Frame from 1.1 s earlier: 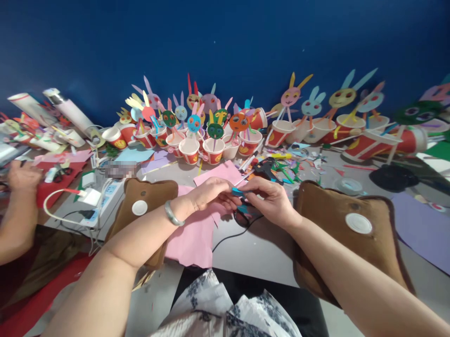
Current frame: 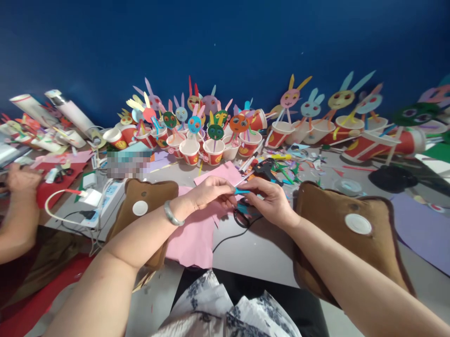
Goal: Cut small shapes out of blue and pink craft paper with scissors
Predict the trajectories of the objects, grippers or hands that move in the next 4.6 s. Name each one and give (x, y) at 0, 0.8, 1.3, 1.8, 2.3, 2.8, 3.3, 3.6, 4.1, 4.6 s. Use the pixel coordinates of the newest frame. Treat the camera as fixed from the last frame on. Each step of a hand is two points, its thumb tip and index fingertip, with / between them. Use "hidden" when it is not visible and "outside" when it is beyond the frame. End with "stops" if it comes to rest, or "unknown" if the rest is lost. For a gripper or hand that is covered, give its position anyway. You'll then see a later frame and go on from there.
small folded blue paper piece: (240, 192) (241, 189) (238, 197) (241, 184) (244, 187) (240, 193) (238, 187) (238, 186) (233, 186) (237, 187)
left hand: (239, 189)/(236, 195) (238, 190)/(235, 196) (235, 198)/(234, 203) (239, 188)/(237, 194) (243, 191)/(239, 193) (243, 193)/(238, 192) (241, 183)/(234, 186) (242, 190)/(237, 187) (244, 189)/(236, 190) (244, 193)/(238, 191)
right hand: (244, 191)/(238, 188) (243, 186)/(245, 192) (238, 191)/(243, 196) (247, 180)/(247, 191) (242, 187)/(246, 191) (239, 194)/(245, 200) (236, 192)/(240, 197) (238, 194)/(240, 199) stops

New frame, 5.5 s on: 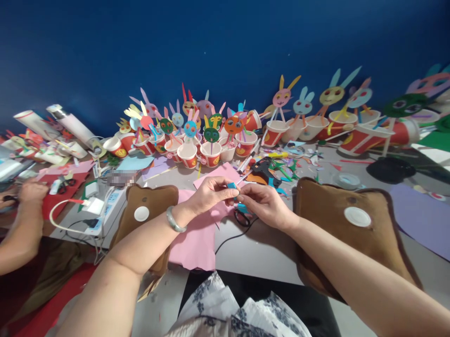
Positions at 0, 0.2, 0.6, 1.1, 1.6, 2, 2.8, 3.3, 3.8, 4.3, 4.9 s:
small folded blue paper piece: (232, 186) (231, 185) (230, 187) (231, 187) (234, 193) (235, 184) (236, 186) (239, 190) (239, 191) (225, 176) (233, 186)
left hand: (241, 192)/(236, 194) (241, 190)/(235, 193) (238, 185)/(231, 192) (240, 187)/(233, 193) (234, 177)/(231, 191) (239, 188)/(231, 193) (232, 177)/(228, 187) (238, 187)/(230, 193) (240, 189)/(232, 195) (225, 171)/(218, 180) (241, 190)/(232, 193)

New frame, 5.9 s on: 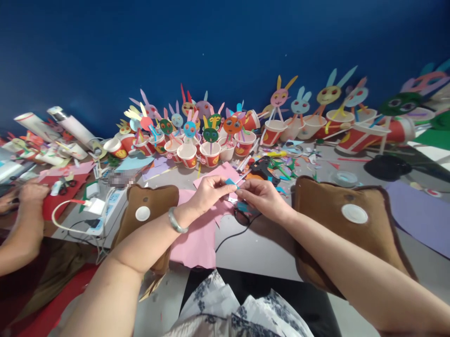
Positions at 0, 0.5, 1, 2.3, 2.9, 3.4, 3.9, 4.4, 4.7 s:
small folded blue paper piece: (231, 183) (235, 182) (233, 184) (237, 181) (236, 180) (237, 188) (221, 169) stops
left hand: (241, 187)/(233, 192) (236, 181)/(230, 183) (222, 167)/(218, 174) (236, 181)/(230, 184) (235, 180)/(230, 185) (241, 187)/(234, 193) (221, 169)/(215, 173) (223, 170)/(217, 170) (222, 168)/(216, 169)
right hand: (235, 190)/(240, 196) (235, 189)/(241, 195) (236, 189)/(242, 195) (237, 186)/(242, 193) (237, 187)/(242, 193) (235, 192)/(239, 196) (244, 191)/(245, 194) (245, 210)/(249, 204) (248, 207)/(249, 204)

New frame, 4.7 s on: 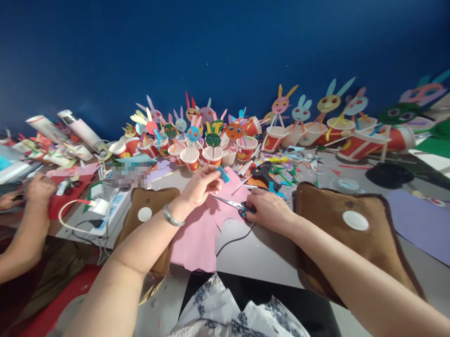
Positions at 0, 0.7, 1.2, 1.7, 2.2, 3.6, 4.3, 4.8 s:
small folded blue paper piece: (224, 174) (227, 182) (236, 189) (238, 191) (236, 192) (237, 188) (238, 187) (211, 165)
black-handled scissors: (240, 207) (244, 184) (254, 184) (252, 185) (250, 186) (255, 179) (257, 180) (239, 191)
left hand: (223, 173)/(218, 173) (226, 180)/(221, 178) (237, 187)/(228, 188) (240, 192)/(233, 193) (238, 191)/(232, 196) (238, 185)/(231, 191) (240, 189)/(235, 190) (211, 161)/(213, 168)
right hand: (248, 212)/(249, 209) (247, 187)/(250, 190) (239, 197)/(250, 191) (237, 198)/(251, 194) (236, 200)/(251, 195) (239, 195)/(252, 192) (240, 191)/(256, 193) (240, 200)/(239, 207)

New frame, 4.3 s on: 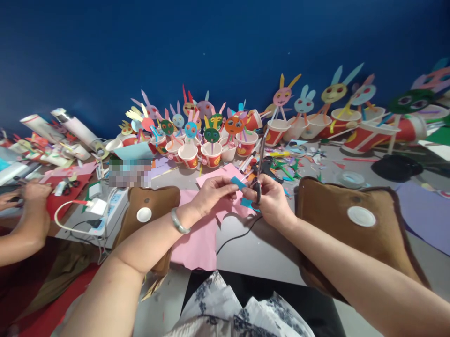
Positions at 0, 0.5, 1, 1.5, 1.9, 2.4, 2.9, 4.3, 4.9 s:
small folded blue paper piece: (238, 183) (210, 161) (231, 179) (238, 187) (239, 189) (236, 184) (212, 163) (215, 165) (219, 167)
black-handled scissors: (258, 176) (240, 188) (253, 177) (259, 176) (257, 177) (260, 173) (247, 191) (242, 194) (243, 193)
left hand: (240, 186)/(235, 187) (210, 156)/(212, 164) (232, 177)/(226, 181) (237, 190)/(243, 182) (240, 190)/(237, 190) (240, 185)/(234, 186) (213, 163)/(214, 167) (214, 165)/(215, 167) (220, 168)/(221, 169)
right hand: (240, 188)/(257, 189) (240, 198)/(239, 204) (236, 196)/(248, 191) (242, 190)/(252, 195) (242, 189)/(250, 194) (241, 187)/(250, 186) (257, 201)/(246, 209) (251, 203)/(240, 216) (251, 199)/(244, 215)

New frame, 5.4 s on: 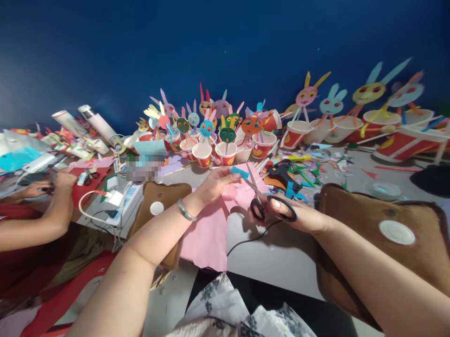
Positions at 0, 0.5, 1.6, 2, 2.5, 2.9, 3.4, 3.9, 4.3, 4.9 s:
small folded blue paper piece: (240, 173) (238, 175) (239, 175) (238, 174) (240, 177) (240, 176) (249, 189) (252, 193) (257, 194) (255, 199)
black-handled scissors: (259, 195) (261, 194) (264, 194) (263, 194) (263, 194) (262, 194) (278, 176) (272, 181) (272, 183) (267, 187)
left hand: (241, 174)/(242, 176) (241, 176)/(238, 178) (240, 176)/(240, 178) (240, 176)/(239, 178) (242, 179)/(241, 181) (242, 179)/(242, 181) (252, 191)/(248, 193) (256, 197)/(252, 197) (255, 197)/(260, 185) (256, 199)/(255, 197)
right hand: (270, 202)/(258, 218) (275, 201)/(264, 219) (275, 194)/(273, 220) (272, 195)/(276, 217) (271, 194)/(277, 218) (271, 194)/(278, 214) (260, 188)/(261, 190) (257, 191)/(262, 199) (260, 191)/(264, 197) (257, 196)/(259, 204)

